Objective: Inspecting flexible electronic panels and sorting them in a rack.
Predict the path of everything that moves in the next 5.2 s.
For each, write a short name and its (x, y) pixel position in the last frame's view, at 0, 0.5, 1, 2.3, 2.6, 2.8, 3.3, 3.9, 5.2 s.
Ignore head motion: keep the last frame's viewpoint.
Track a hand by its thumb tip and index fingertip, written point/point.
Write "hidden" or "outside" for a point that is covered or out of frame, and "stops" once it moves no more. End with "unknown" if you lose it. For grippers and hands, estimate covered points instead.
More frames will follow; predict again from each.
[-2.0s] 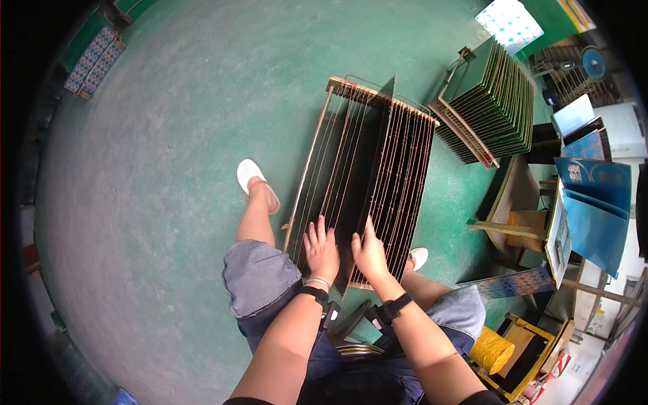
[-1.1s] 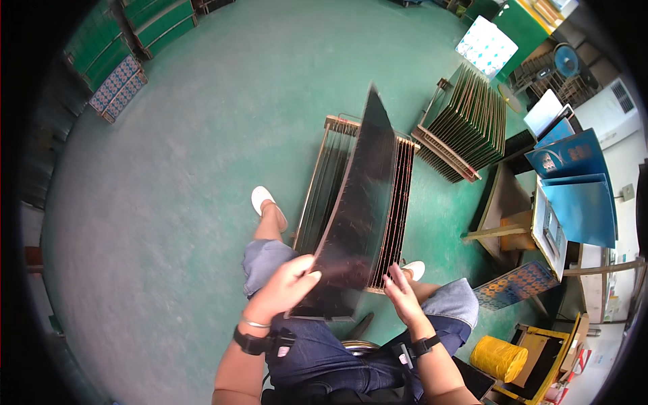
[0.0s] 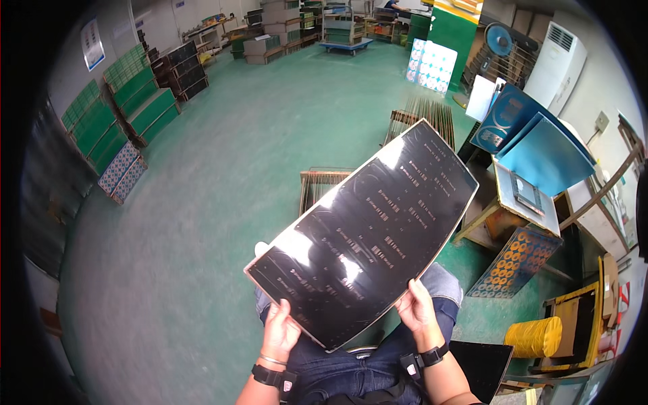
black flexible circuit panel: (367, 235) (356, 265) (360, 275) (315, 222) (350, 210) (375, 210) (385, 221) (381, 277) (388, 284)
left hand: (285, 300)/(287, 286) (226, 297)/(233, 287) (198, 296)/(201, 291) (289, 296)/(284, 273) (302, 290)/(306, 274) (295, 286)/(310, 273) (294, 286)/(299, 271) (270, 283)/(279, 282) (260, 293)/(265, 288)
right hand: (413, 280)/(406, 268) (497, 260)/(493, 246) (490, 273)/(490, 264) (427, 288)/(414, 277) (422, 275)/(406, 263) (422, 268)/(417, 252) (415, 281)/(406, 271) (510, 288)/(509, 277) (504, 286)/(503, 276)

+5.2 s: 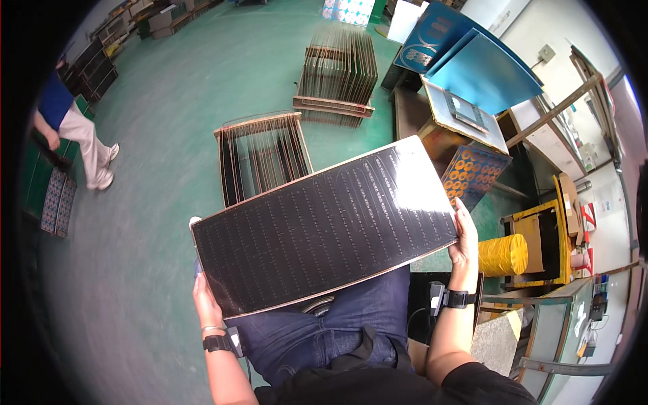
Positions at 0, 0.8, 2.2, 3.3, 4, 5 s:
black flexible circuit panel: (326, 229) (336, 256) (326, 220) (336, 172) (266, 155) (251, 181)
left hand: (199, 274)/(204, 267) (183, 270)/(176, 254) (206, 265)/(213, 250) (282, 271)/(288, 266) (234, 246)/(243, 243) (244, 240)/(252, 239)
right hand: (459, 210)/(456, 199) (478, 215)/(473, 207) (414, 194)/(402, 186) (356, 226)/(356, 205) (287, 217)/(291, 194) (265, 227)/(266, 205)

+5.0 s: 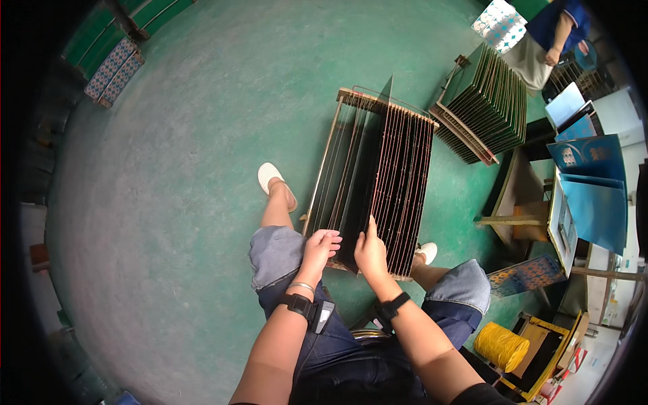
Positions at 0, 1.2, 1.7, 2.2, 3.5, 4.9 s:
black flexible circuit panel: hidden (365, 179) (446, 233) (516, 227) (492, 280) (438, 309)
left hand: (329, 232)/(337, 233) (344, 240)/(337, 243) (327, 328)/(335, 303) (339, 321)/(359, 292) (225, 295)/(225, 271) (283, 318)/(260, 278)
right hand: (361, 234)/(373, 212) (386, 294)/(383, 282) (480, 303)/(461, 275) (469, 325)/(468, 299) (539, 347)/(550, 327) (504, 310)/(501, 295)

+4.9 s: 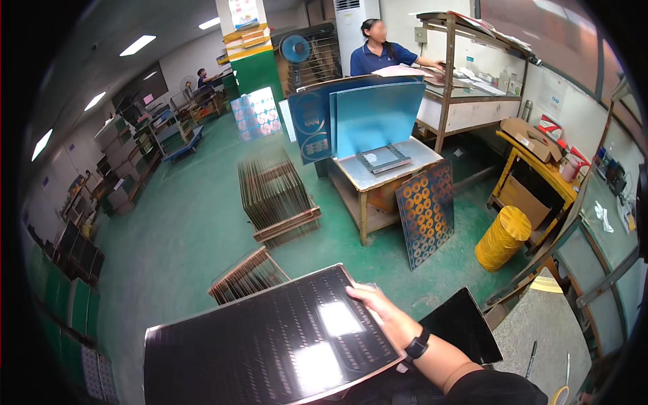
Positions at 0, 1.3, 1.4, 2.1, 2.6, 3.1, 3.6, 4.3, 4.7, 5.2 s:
black flexible circuit panel: (265, 349) (249, 261) (251, 255) (277, 303) (283, 304) (260, 271) (244, 308) (246, 321) (251, 325) hidden
left hand: (202, 400)/(191, 393) (218, 403)/(229, 379) (218, 403)/(228, 378) outside/(226, 394) outside/(226, 399) (289, 369)/(303, 371) (251, 375)/(258, 369) (261, 365)/(267, 360) (270, 362)/(273, 357) (281, 359)/(274, 354)
right hand: (347, 289)/(336, 286) (323, 316)/(310, 298) (318, 315)/(306, 298) (369, 258)/(363, 239) (370, 268)/(363, 247) (297, 328)/(290, 309) (274, 342)/(266, 325) (267, 342)/(255, 322) (290, 352)/(289, 348) (358, 299)/(347, 290)

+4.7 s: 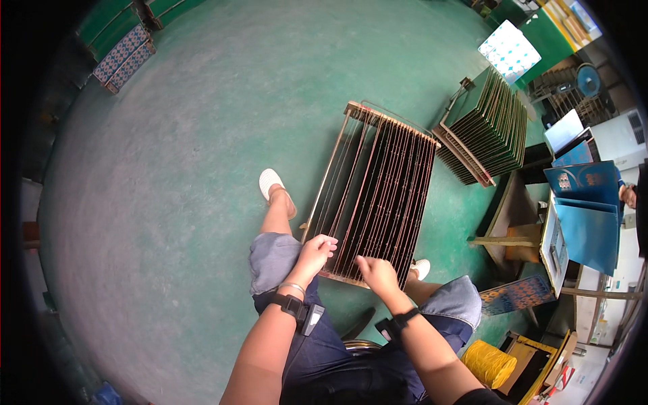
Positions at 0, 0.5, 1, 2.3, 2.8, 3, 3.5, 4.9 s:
black flexible circuit panel: hidden (343, 183) (343, 183) (401, 214) (463, 197) (487, 210) (484, 260) (430, 286)
left hand: (329, 242)/(336, 240) (331, 241)/(332, 230) (330, 238)/(328, 231) (347, 339)/(348, 324) (396, 388)/(377, 365) (409, 396)/(406, 372) (422, 380)/(420, 357) (264, 312)/(281, 298)
right hand: (361, 261)/(361, 253) (457, 304)/(462, 290) (459, 304)/(461, 292) (461, 319)/(466, 304) (489, 340)/(500, 316) (507, 352)/(508, 322) (511, 350)/(513, 323) (521, 343)/(522, 332)

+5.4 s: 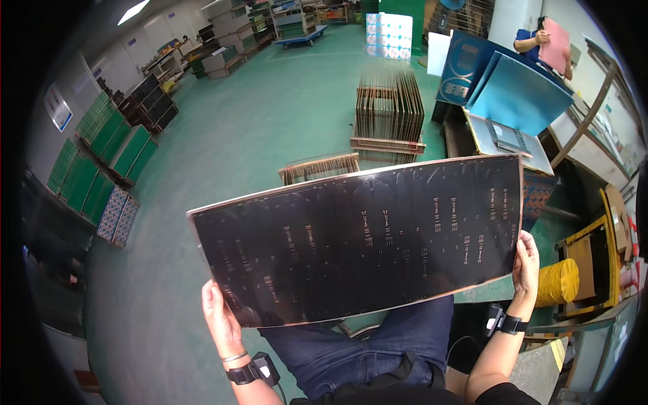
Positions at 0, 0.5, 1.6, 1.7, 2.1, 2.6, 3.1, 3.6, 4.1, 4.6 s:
black flexible circuit panel: (367, 243) (377, 281) (313, 207) (318, 207) (325, 219) (330, 208) (321, 206) (313, 211) stops
left hand: (211, 288)/(216, 280) (225, 279)/(223, 266) (285, 269)/(283, 250) (278, 265)/(281, 247) (281, 261)/(285, 244) (288, 262)/(292, 247) (289, 264)/(294, 261) (312, 277)/(304, 272) (314, 279)/(300, 263) (310, 281)/(306, 262)
right hand: (520, 239)/(515, 232) (521, 221)/(514, 212) (448, 261)/(432, 251) (441, 267)/(426, 257) (429, 267)/(417, 261) (414, 283)/(406, 269) (347, 240)/(347, 219) (330, 255)/(331, 236) stops

